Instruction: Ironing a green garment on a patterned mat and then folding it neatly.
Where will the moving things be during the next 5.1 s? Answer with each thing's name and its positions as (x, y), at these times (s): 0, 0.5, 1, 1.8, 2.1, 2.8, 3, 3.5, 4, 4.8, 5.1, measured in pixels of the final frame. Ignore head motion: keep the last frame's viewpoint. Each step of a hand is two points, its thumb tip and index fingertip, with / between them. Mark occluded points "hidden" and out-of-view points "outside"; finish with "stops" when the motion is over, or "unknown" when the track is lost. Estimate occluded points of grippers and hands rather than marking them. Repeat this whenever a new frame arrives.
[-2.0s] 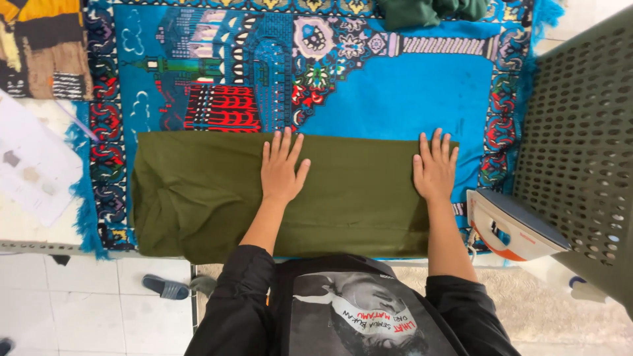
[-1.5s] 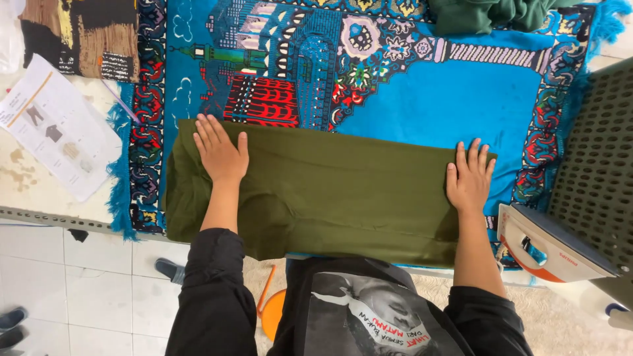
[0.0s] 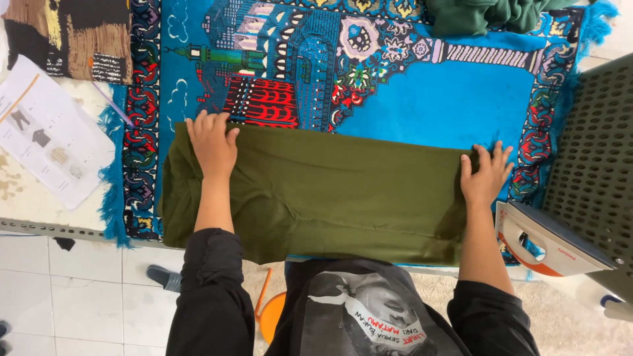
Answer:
left hand: (238, 130)/(228, 115) (271, 143)/(264, 126) (290, 215)/(293, 210) (330, 190)/(331, 173) (343, 194)/(338, 158) (343, 168)/(337, 138) (340, 165)/(332, 134) (261, 136)/(219, 117) (225, 134)/(193, 121) (287, 149)/(277, 124) (241, 139)/(212, 120)
right hand: (463, 156)/(475, 145) (449, 159)/(464, 147) (381, 222)/(378, 212) (367, 206)/(369, 189) (362, 206)/(367, 179) (447, 166)/(464, 144) (447, 165)/(465, 143) (447, 163)/(466, 142) (447, 165)/(466, 143) (403, 171)/(403, 147) (454, 165)/(469, 145)

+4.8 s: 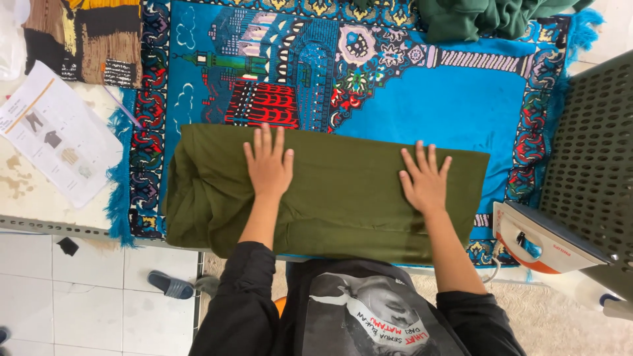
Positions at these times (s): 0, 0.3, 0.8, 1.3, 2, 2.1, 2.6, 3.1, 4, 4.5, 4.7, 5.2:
white spray bottle: (589, 291) (589, 291) (589, 291) (589, 291) (566, 278) (565, 282) (419, 310) (378, 292) (315, 261) (409, 293) (391, 290) (447, 315)
left hand: (290, 151)/(280, 127) (245, 141)/(218, 123) (243, 131)/(206, 116) (344, 230)/(337, 202) (269, 256)/(257, 236) (263, 257)/(259, 237) (225, 245)/(207, 233) (206, 233)/(188, 221) (190, 230)/(193, 229) (195, 234)/(180, 226) (248, 243)/(242, 231) (300, 255)/(302, 242)
right hand: (402, 173)/(402, 150) (452, 167)/(466, 147) (454, 176)/(469, 160) (505, 289)/(526, 297) (603, 268)/outside (608, 284)/(632, 297) (424, 305)/(430, 290) (382, 276)/(384, 275) (305, 253)/(307, 248) (418, 275)/(423, 281) (384, 282)/(388, 276) (462, 304)/(468, 298)

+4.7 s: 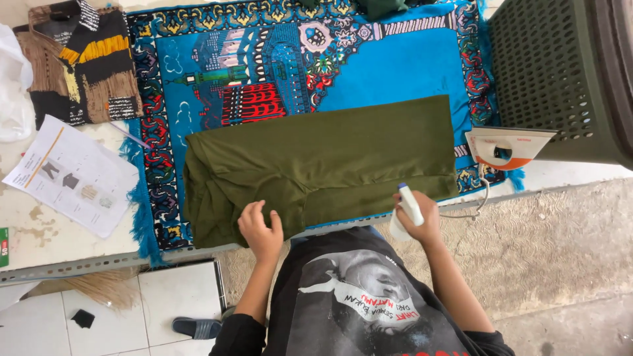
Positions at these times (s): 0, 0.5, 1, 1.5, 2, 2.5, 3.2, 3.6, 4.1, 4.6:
white and orange iron: (506, 148) (506, 148) (506, 148) (506, 148) (502, 128) (427, 136) (455, 117) (451, 123) (431, 116) (428, 112)
white spray bottle: (405, 216) (458, 226) (551, 174) stops
left hand: (271, 212)/(263, 202) (318, 213)/(317, 201) (377, 189)/(373, 167) (380, 194)/(375, 172) (382, 194)/(377, 172) (386, 160)/(382, 138) (378, 161)/(373, 138) stops
right hand: (396, 207)/(398, 201) (466, 210)/(469, 203) (578, 168)/(600, 170) (540, 190)/(578, 187) (498, 143)/(510, 136) (430, 131)/(433, 133) (460, 108)/(465, 115) (454, 114)/(458, 122) (434, 105)/(437, 112) (429, 103)/(432, 109)

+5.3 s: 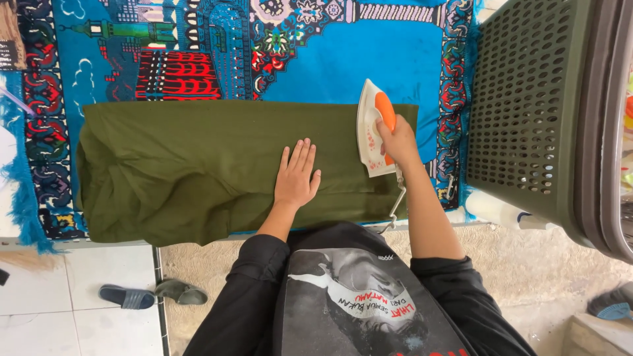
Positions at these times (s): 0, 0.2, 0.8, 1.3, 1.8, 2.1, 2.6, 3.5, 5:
white and orange iron: (377, 130) (377, 157) (379, 152) (396, 128) (413, 125) (415, 145) (442, 140) (379, 153) (388, 134)
left hand: (319, 171)/(314, 145) (319, 171)/(315, 145) (319, 171)/(315, 146) (319, 171)/(316, 146) (318, 170)/(316, 145) (319, 171)/(315, 146) (320, 171)/(316, 146) (317, 172)/(309, 145) (325, 209)/(331, 184)
right hand: (377, 120)/(380, 128) (376, 153)/(382, 162) (378, 148)/(384, 157) (398, 117)/(403, 128) (415, 113)/(422, 125) (422, 137)/(425, 148) (446, 129)/(449, 140) (378, 150)/(383, 154) (402, 142)/(394, 127)

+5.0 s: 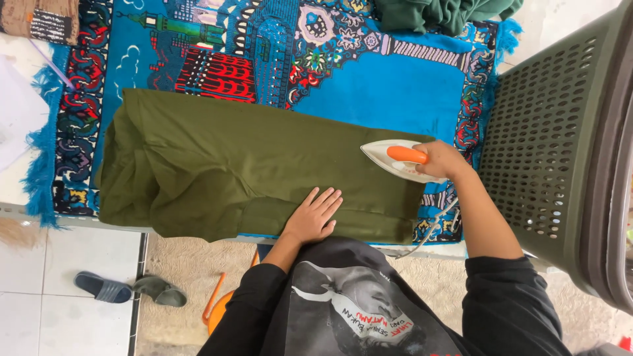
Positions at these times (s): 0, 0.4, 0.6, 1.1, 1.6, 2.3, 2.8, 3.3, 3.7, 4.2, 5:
white and orange iron: (403, 159) (385, 133) (384, 145) (356, 135) (361, 142) (366, 138) (312, 126) (301, 127) (266, 119) (209, 109) (177, 106)
left hand: (334, 222)/(344, 198) (334, 222)/(344, 197) (334, 222)/(343, 197) (334, 223)/(342, 197) (335, 222)/(341, 197) (218, 124)/(204, 100) (150, 95)/(132, 72) (150, 95)/(139, 93) (137, 97)/(121, 84) (119, 100)/(119, 83) (123, 95)/(124, 88)
right hand: (416, 169)/(410, 154) (393, 137)/(392, 122) (401, 153)/(393, 141) (373, 142)/(366, 131) (378, 147)/(371, 139) (383, 145)/(377, 134) (330, 134)/(324, 123) (318, 137)/(314, 128) (282, 129)/(279, 119) (223, 119)/(221, 110) (193, 114)/(192, 104)

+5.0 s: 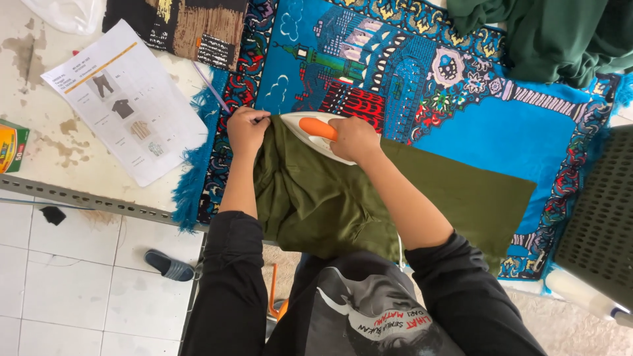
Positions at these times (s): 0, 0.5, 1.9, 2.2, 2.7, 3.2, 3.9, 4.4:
white and orange iron: (319, 136) (320, 137) (416, 162) (355, 147) (471, 178) (495, 190) (423, 172) (439, 179)
left hand: (266, 119)/(269, 113) (267, 118)/(264, 110) (266, 116)/(264, 112) (267, 117)/(264, 112) (264, 115)/(263, 111) (289, 118)/(283, 110) (316, 151)/(301, 128) (315, 154)/(300, 129)
right hand: (335, 146)/(332, 135) (337, 146)/(331, 137) (430, 172)/(428, 162) (372, 156)/(368, 146) (488, 189)/(484, 175) (508, 199)/(507, 187) (442, 185)/(435, 177) (454, 190)/(449, 182)

